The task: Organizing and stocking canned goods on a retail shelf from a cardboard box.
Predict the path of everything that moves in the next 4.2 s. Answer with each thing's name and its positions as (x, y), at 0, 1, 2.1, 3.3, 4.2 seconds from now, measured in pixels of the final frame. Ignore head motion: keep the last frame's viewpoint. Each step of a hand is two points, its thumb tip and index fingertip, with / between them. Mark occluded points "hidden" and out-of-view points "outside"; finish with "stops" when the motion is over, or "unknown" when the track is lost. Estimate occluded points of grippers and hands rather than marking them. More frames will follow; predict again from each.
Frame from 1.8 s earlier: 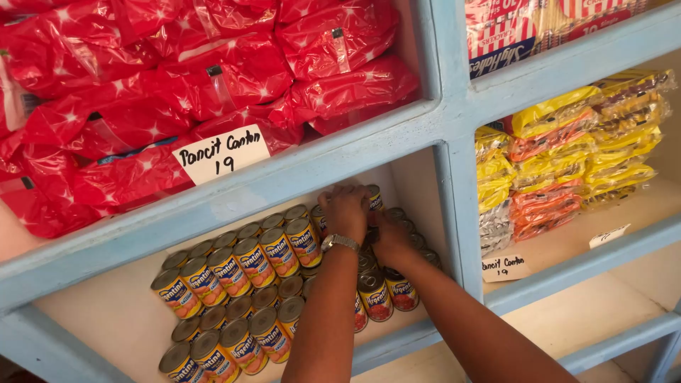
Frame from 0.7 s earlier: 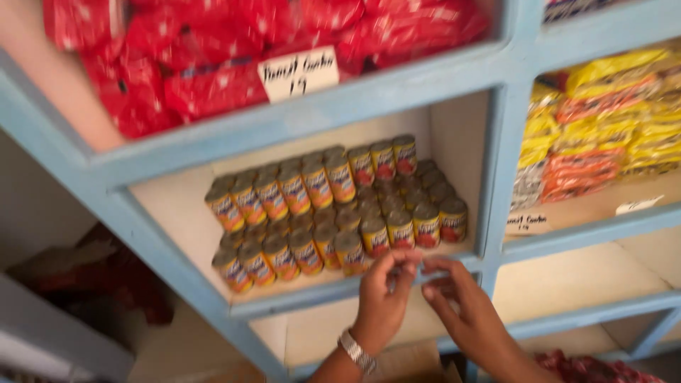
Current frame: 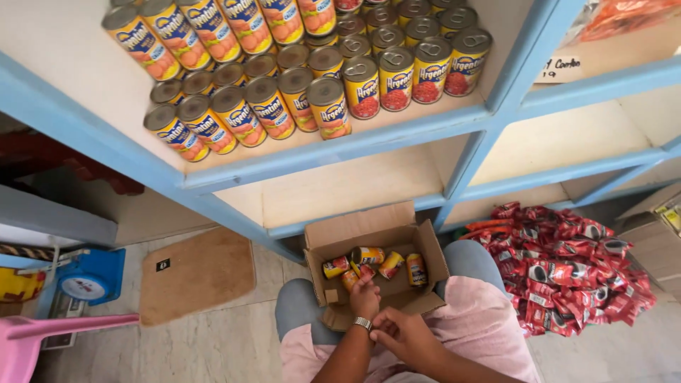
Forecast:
yellow Argentina meat loaf can: (416, 269) (416, 269) (415, 274) hidden (388, 282)
yellow Argentina corned beef can: (392, 265) (392, 265) (393, 266) hidden (389, 303)
left hand: (373, 283)/(369, 274) (359, 255)/(358, 251) (396, 277)/(395, 269) (399, 295)/(396, 279) (387, 285)/(380, 277)
right hand: (374, 336)/(377, 328) (397, 307)/(375, 314) (408, 287)/(406, 278) (399, 292)/(402, 293) (392, 280)/(394, 274)

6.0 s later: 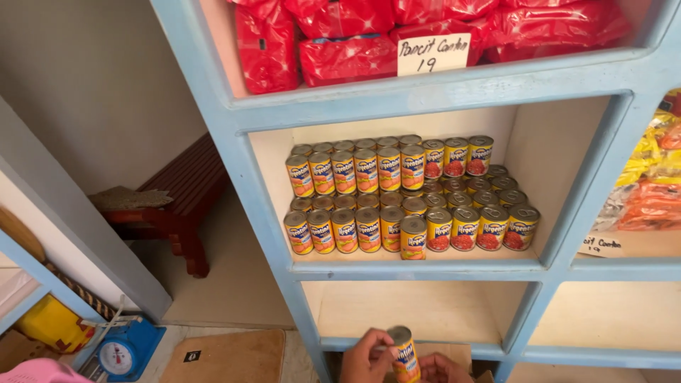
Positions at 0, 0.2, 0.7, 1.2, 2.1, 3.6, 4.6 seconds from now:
yellow Argentina meat loaf can: (403, 354) (384, 310) (346, 230) (308, 178) (308, 171) (306, 183) (306, 183)
yellow Argentina meat loaf can: (413, 238) (413, 238) (413, 238) (413, 238) (413, 238) (427, 237) (394, 198)
left hand: (395, 349)/(389, 344) (376, 306)/(372, 301) (348, 232)/(334, 223) (321, 187)/(312, 177) (316, 181)/(310, 184) (431, 235)/(433, 227) (391, 191)/(388, 188)
right hand: (422, 380)/(416, 362) (397, 340)/(397, 322) (358, 253)/(361, 237) (327, 212)/(337, 205) (317, 208)/(324, 199) (443, 255)/(432, 241) (399, 224)/(404, 207)

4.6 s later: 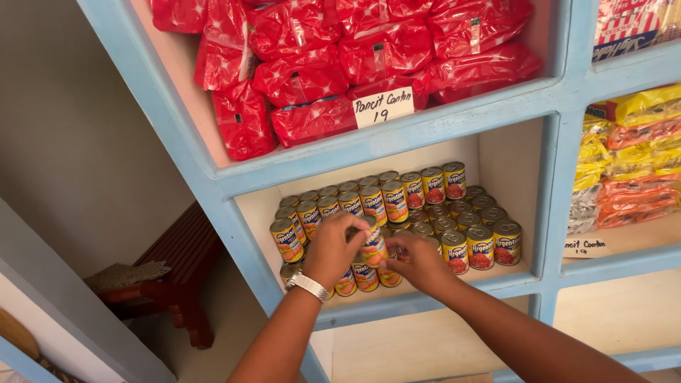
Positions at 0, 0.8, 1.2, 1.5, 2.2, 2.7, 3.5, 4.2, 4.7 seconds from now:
yellow Argentina meat loaf can: (370, 240) (310, 226) stops
left hand: (366, 234)/(363, 231) (305, 221)/(305, 220) (304, 221)/(303, 221) (304, 221)/(307, 209) outside outside outside outside outside
right hand: (381, 263)/(384, 245) (319, 252)/(327, 244) (318, 254)/(327, 243) (328, 248)/(334, 232) outside outside outside outside outside

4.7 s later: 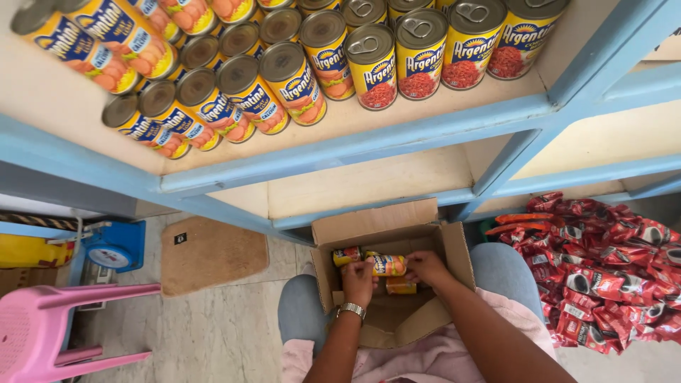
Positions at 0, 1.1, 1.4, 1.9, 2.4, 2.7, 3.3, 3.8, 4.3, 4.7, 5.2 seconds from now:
yellow Argentina meat loaf can: (387, 265) (403, 270) (390, 247) (299, 179) (180, 41) outside outside outside stops
yellow Argentina corned beef can: (401, 286) (401, 286) (401, 286) (401, 286) (401, 286) (401, 286) (401, 286) (401, 286) (401, 286) (401, 286) (408, 273)
left hand: (371, 258)/(368, 264) (397, 274)/(391, 273) (385, 254)/(380, 252) (278, 191)/(270, 188) (184, 20)/(166, 18) outside outside (188, 54)/(179, 23) (358, 242)/(363, 235) (387, 250)/(383, 240) (402, 281)/(397, 272)
right hand: (404, 261)/(403, 261) (422, 269)/(416, 257) (412, 242)/(410, 224) (342, 174)/(348, 150) (260, 76)/(279, 53) (248, 47)/(265, 30) (236, 27)/(252, 14) (288, 54)/(285, 29) (409, 232)/(400, 220) (427, 249)/(422, 238) (426, 284)/(421, 277)

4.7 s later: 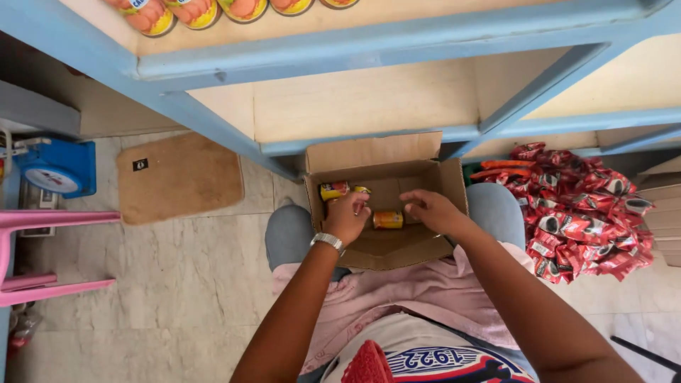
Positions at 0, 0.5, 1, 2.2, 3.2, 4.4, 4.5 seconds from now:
yellow Argentina corned beef can: (387, 219) (384, 235) (379, 220) (371, 203) (380, 215) outside outside
left hand: (368, 209)/(366, 199) (375, 237)/(371, 229) (389, 242)/(374, 225) (364, 204)/(359, 195) (373, 212)/(365, 203) outside outside
right hand: (406, 210)/(402, 200) (397, 241)/(393, 234) (391, 223)/(389, 208) (390, 206)/(386, 200) (394, 221)/(389, 210) (498, 10)/outside outside

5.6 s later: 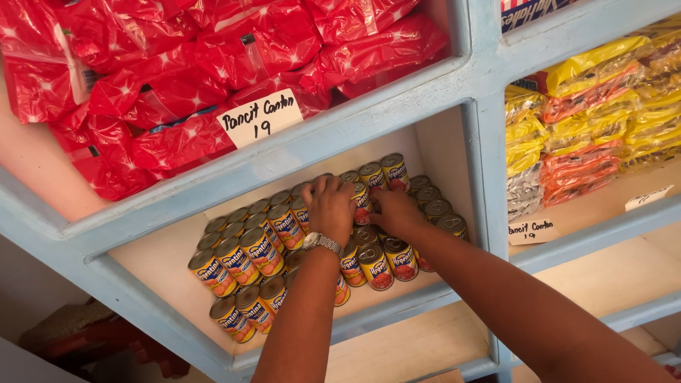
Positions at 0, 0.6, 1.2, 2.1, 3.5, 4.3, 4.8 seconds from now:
left hand: (354, 203)/(351, 193) (373, 265)/(376, 244) outside outside outside outside outside
right hand: (369, 220)/(373, 202) (389, 264)/(382, 232) outside outside outside outside outside

